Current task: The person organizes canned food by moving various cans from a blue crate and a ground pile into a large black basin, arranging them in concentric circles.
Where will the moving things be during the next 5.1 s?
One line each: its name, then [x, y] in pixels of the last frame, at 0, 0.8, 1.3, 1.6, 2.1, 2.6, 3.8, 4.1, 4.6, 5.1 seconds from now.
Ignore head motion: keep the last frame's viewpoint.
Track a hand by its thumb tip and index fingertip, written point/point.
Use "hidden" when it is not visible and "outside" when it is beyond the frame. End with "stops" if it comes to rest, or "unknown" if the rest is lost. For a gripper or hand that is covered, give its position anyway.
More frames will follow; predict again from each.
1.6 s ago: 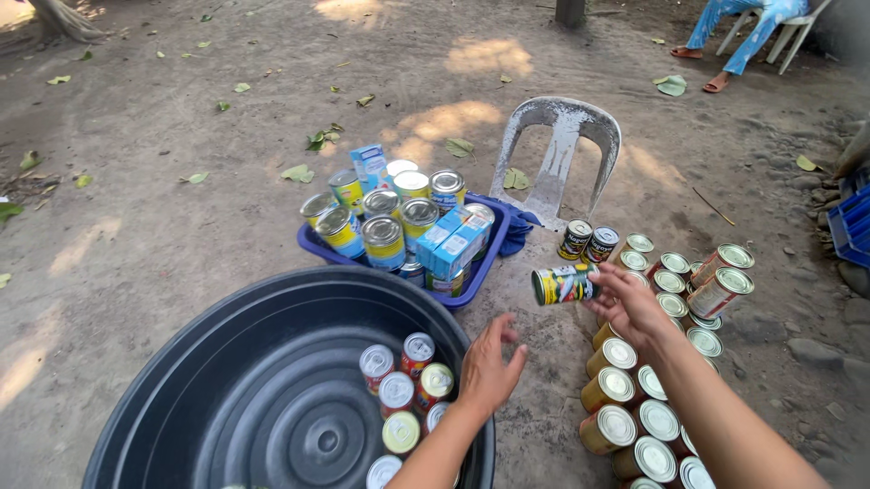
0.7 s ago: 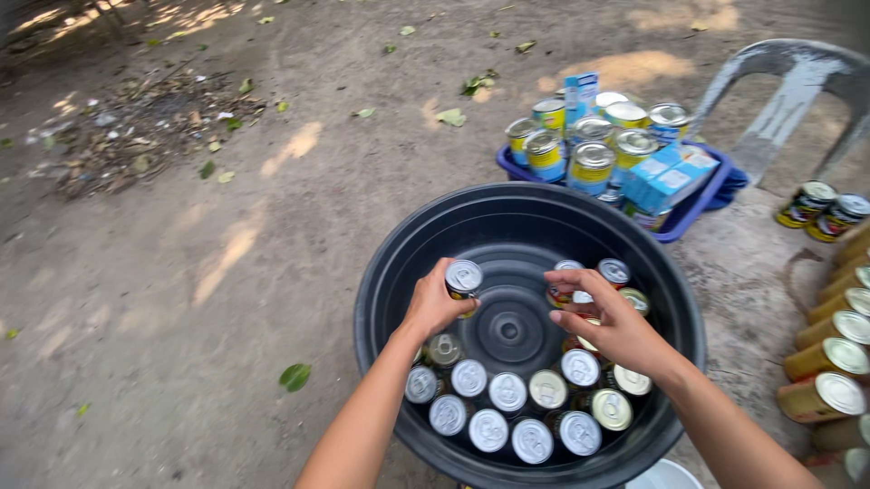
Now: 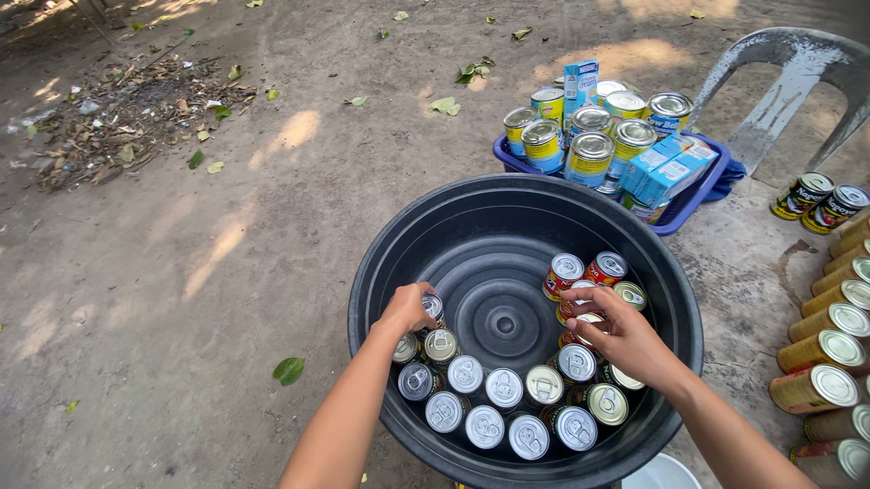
green sardine can with silver lid: [430, 311] [545, 330] stops
dark can with gold pull-tab lid: [439, 348] [439, 348] [439, 348] [449, 348] [520, 341] stops
dark can with gold pull-tab lid: [404, 349] [404, 349] [404, 349] [404, 349] [404, 349] [404, 349] [487, 341] stops
left hand: [434, 329]/[432, 293] [541, 351]/[548, 309] [485, 331]/[508, 283] [439, 372]/[461, 344] [517, 364]/[520, 324] [510, 370]/[519, 329] [497, 349]/[483, 318] [488, 353]/[478, 328] [479, 336]/[478, 325] [644, 297]/[644, 273]
right hand: [572, 323]/[560, 296] [654, 305]/[653, 292] [654, 309]/[655, 294] [656, 308]/[656, 294] [657, 314]/[656, 300] [653, 315]/[651, 302] [655, 314]/[650, 303] [654, 314]/[650, 305] [645, 315]/[642, 305] [736, 280]/[735, 269]

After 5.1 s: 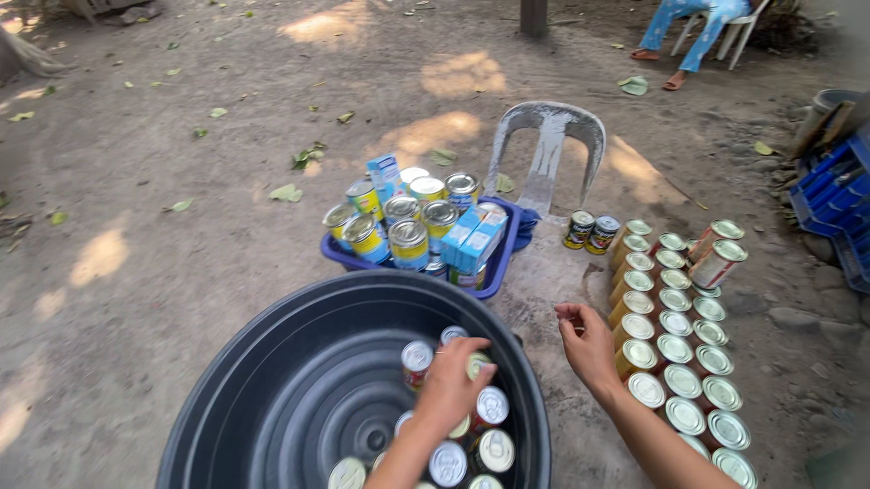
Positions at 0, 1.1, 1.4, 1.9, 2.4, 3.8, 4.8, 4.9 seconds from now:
Nagoya sardine can with gold lid: [578, 230] [564, 243] [558, 284] [408, 430] outside hidden outside outside
Nagoya sardine can with silver lid: [602, 235] [579, 263] [591, 307] [479, 422] [323, 454] outside stops
left hand: [490, 369]/[484, 345] [565, 328]/[550, 311] [568, 324]/[524, 272] [412, 426]/[436, 400] outside/[272, 453] [326, 459]/[316, 428] [531, 465]/[535, 435] [582, 481]/[589, 449]
right hand: [563, 320]/[560, 309] [555, 254]/[561, 226] [551, 295]/[549, 259] [455, 336]/[428, 340] [333, 412]/[329, 412] [341, 412]/[368, 422] [631, 442]/[644, 415] [664, 449]/[692, 413]

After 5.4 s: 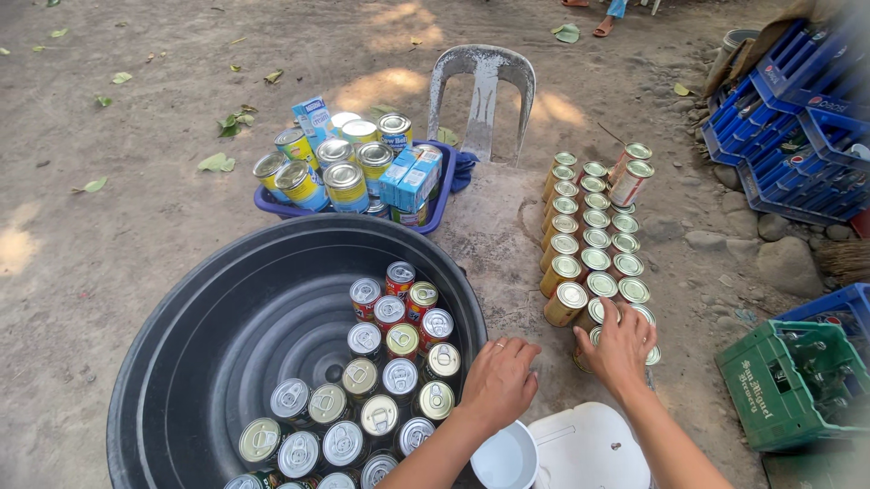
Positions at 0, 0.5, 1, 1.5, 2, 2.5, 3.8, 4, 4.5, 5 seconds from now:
orange Holiday can: [565, 303] [555, 315] [507, 325] [408, 316] [363, 261] [377, 267] stops
orange Holiday can: [560, 274] [560, 274] [560, 274] [560, 274] [560, 274] [560, 278] [502, 272] [470, 282] [334, 250] [354, 266]
left hand: [533, 375]/[536, 351] [538, 374]/[541, 346] [480, 310]/[501, 316] [402, 314]/[403, 296] [371, 265]/[349, 252] [376, 267]/[363, 265] [461, 271]/[479, 267] [465, 304]/[467, 275] [347, 259]/[336, 244] [365, 283]/[345, 263]
right hand: [577, 333]/[609, 298] [553, 323]/[564, 291] [547, 328]/[539, 287] [516, 298]/[501, 274] [586, 277]/[579, 269] [560, 282]/[575, 259] [539, 273]/[524, 219] [501, 271]/[482, 226] [435, 283]/[444, 253] [440, 283]/[448, 256]

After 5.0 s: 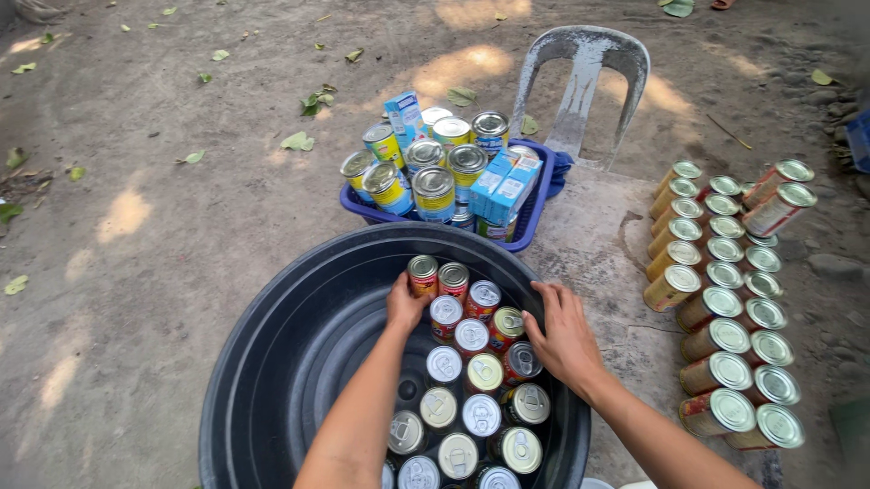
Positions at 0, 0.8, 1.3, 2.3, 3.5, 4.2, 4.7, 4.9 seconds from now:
orange Holiday can: [672, 287] [636, 267] [537, 330] [405, 292] [398, 302] [393, 281] stops
orange Holiday can: [674, 258] [674, 258] [674, 258] [674, 258] [674, 258] [663, 259] [559, 326] [546, 337]
left hand: [433, 295]/[413, 271] [408, 277]/[390, 249] [544, 339]/[545, 307] [428, 302]/[396, 283] [415, 316]/[391, 302] [399, 300]/[363, 277] [503, 294]/[542, 311] [536, 340]/[547, 323]
right hand: [527, 317]/[538, 285] [639, 261]/[674, 234] [556, 314]/[530, 286] [522, 316]/[532, 278] [580, 271]/[592, 251] [655, 259]/[691, 227] [613, 323]/[574, 288] [588, 328]/[550, 290]

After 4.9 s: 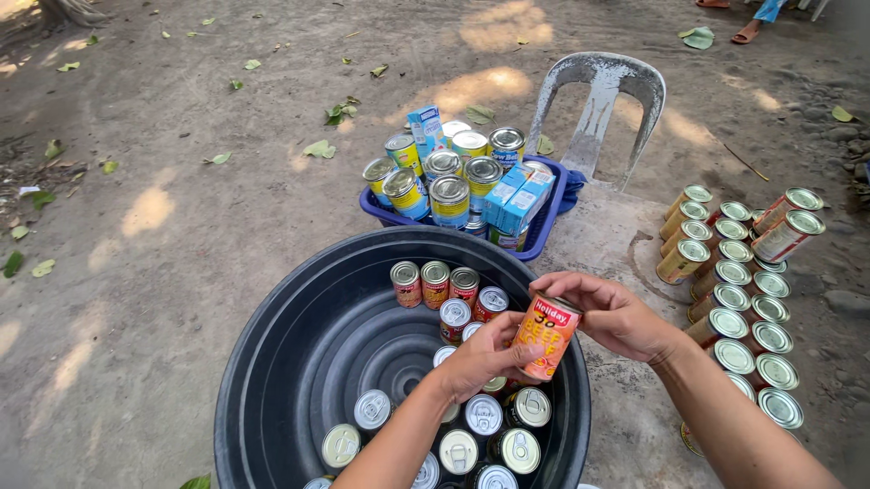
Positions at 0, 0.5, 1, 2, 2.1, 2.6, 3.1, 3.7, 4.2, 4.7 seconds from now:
orange Holiday can: [544, 337] [420, 289] [425, 306] [434, 302] stops
orange Holiday can: [682, 261] [682, 261] [682, 261] [678, 254] [675, 255] [556, 314] [469, 327] [431, 327] [430, 333] [438, 335]
orange Holiday can: [688, 236] [688, 236] [688, 236] [688, 236] [688, 236] [688, 236] [688, 236] [688, 236] [688, 236] [670, 241]
left hand: [535, 342]/[548, 328] [438, 302]/[409, 287] [437, 325]/[409, 297] [410, 319]/[380, 292] [408, 312]/[382, 287] [528, 325]/[526, 301] [475, 343]/[470, 315] [443, 348]/[430, 320] [411, 334]/[395, 301] [495, 304]/[480, 267]
right hand: [586, 334]/[552, 295] [533, 334]/[539, 303] [531, 332]/[538, 306] [669, 258]/[702, 243] [661, 263]/[696, 242] [604, 325]/[592, 261] [537, 328]/[521, 286] [538, 330]/[543, 300] [555, 314]/[560, 293] [669, 243]/[691, 219]

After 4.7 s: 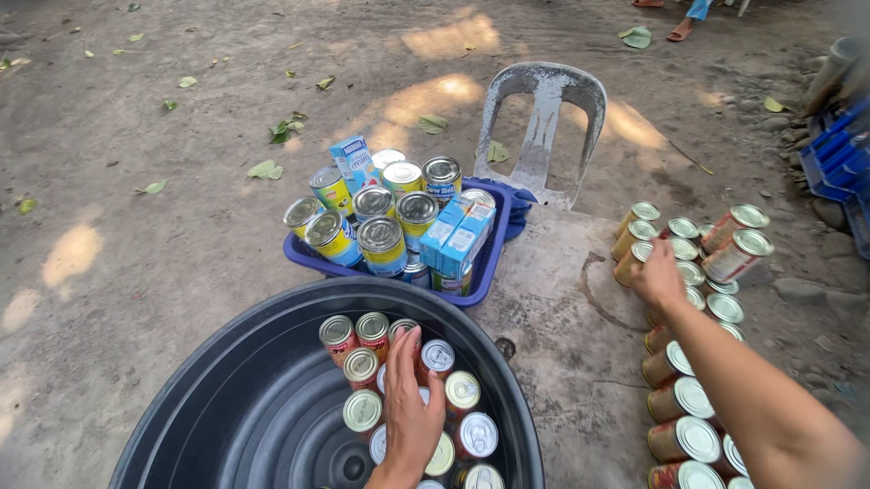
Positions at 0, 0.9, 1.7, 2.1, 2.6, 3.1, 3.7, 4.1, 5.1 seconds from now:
orange Holiday can: [633, 262] [530, 369] [332, 403] [362, 436] [361, 436] [353, 446] hidden hidden outside
orange Holiday can: [635, 236] [635, 236] [635, 236] [635, 236] [635, 236] [635, 236] [635, 236] [642, 234] [501, 449]
left hand: [432, 371]/[412, 329] [540, 415]/[494, 346] [358, 407]/[342, 379] [373, 458]/[356, 411] [351, 449]/[351, 400] [334, 440]/[339, 405] [578, 389]/[565, 354] [572, 383]/[552, 350] [475, 419]/[514, 412]
right hand: [632, 264]/[654, 236] [518, 309]/[539, 342] [423, 382]/[429, 358] [483, 388]/[490, 357] [482, 392]/[488, 366] [480, 395]/[483, 370] [626, 272]/[638, 253] [629, 236]/[657, 219] [509, 364]/[508, 378]

